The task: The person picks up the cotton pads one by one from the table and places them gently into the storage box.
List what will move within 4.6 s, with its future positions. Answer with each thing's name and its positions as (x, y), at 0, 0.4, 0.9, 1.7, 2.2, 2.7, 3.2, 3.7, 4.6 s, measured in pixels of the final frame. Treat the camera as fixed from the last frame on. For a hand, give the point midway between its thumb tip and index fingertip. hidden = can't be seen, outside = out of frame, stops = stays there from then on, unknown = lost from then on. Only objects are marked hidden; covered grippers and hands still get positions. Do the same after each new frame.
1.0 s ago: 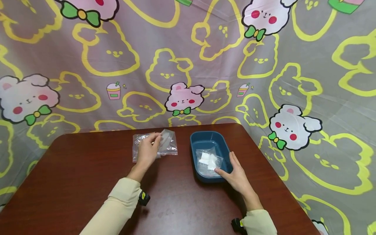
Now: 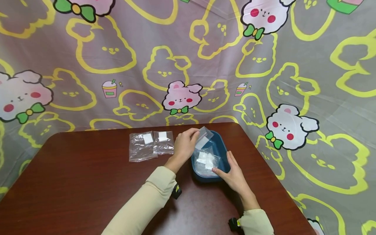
small clear bag with cotton pad: (203, 137) (204, 137) (206, 138) (208, 160) stops
left hand: (200, 131) (201, 131) (203, 133) (202, 137) (188, 140) (169, 141) (147, 140) (144, 145) (142, 148)

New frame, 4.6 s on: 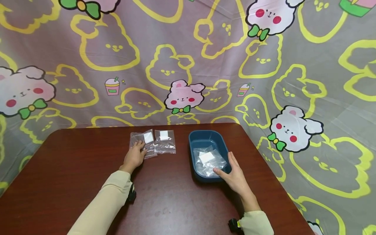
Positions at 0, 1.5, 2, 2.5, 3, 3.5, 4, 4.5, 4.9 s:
large clear bag with cotton pad: (143, 144) (142, 142) (148, 133) (154, 126) (159, 128) (177, 134) (199, 139) (211, 140) (213, 143)
left hand: (144, 146) (140, 143) (145, 131) (151, 123) (156, 126) (175, 131) (198, 136) (210, 137) (211, 139)

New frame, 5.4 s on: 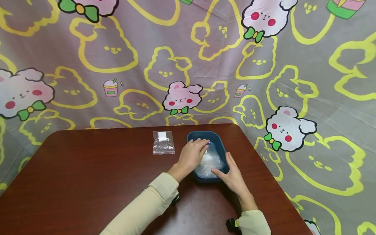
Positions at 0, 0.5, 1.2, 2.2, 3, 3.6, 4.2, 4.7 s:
small clear zip bag with cotton pad: (164, 142) (164, 142) (165, 141) (166, 141) (165, 140) (164, 142) (165, 141) (168, 134)
left hand: (209, 144) (202, 146) (167, 142) (163, 140) (161, 142) (160, 144) (161, 141) (163, 135)

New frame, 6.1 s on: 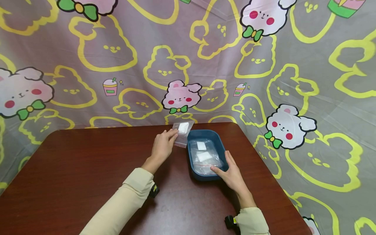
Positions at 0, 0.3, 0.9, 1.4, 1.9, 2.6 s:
small clear zip bag with cotton pad: (182, 133) (189, 135) (203, 139) (205, 141) (206, 146) (205, 152)
left hand: (178, 132) (184, 135) (200, 139) (202, 140) (202, 146) (201, 149)

